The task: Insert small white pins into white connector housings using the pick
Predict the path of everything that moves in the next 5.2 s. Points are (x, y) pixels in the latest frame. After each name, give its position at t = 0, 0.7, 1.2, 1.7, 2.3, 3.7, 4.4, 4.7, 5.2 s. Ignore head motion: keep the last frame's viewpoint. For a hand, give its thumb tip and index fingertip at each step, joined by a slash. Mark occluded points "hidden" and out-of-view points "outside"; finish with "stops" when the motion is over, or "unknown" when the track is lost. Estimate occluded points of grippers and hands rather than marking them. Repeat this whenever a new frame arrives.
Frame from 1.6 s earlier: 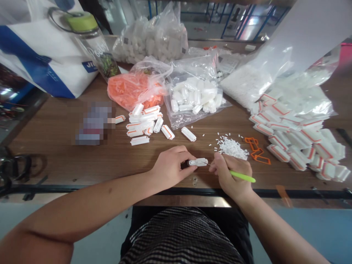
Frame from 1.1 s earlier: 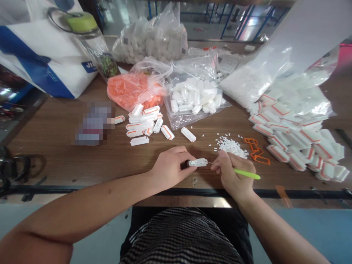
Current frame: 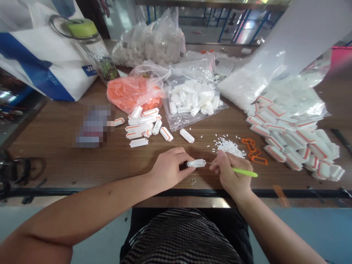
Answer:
green-handled pick: (238, 171) (235, 171) (232, 176) (231, 173) (231, 166) (231, 171) stops
right hand: (219, 151)/(212, 169) (216, 152)/(211, 171) (214, 156)/(211, 174) (213, 154)/(211, 173) (209, 151)/(210, 170) (211, 154)/(211, 172) stops

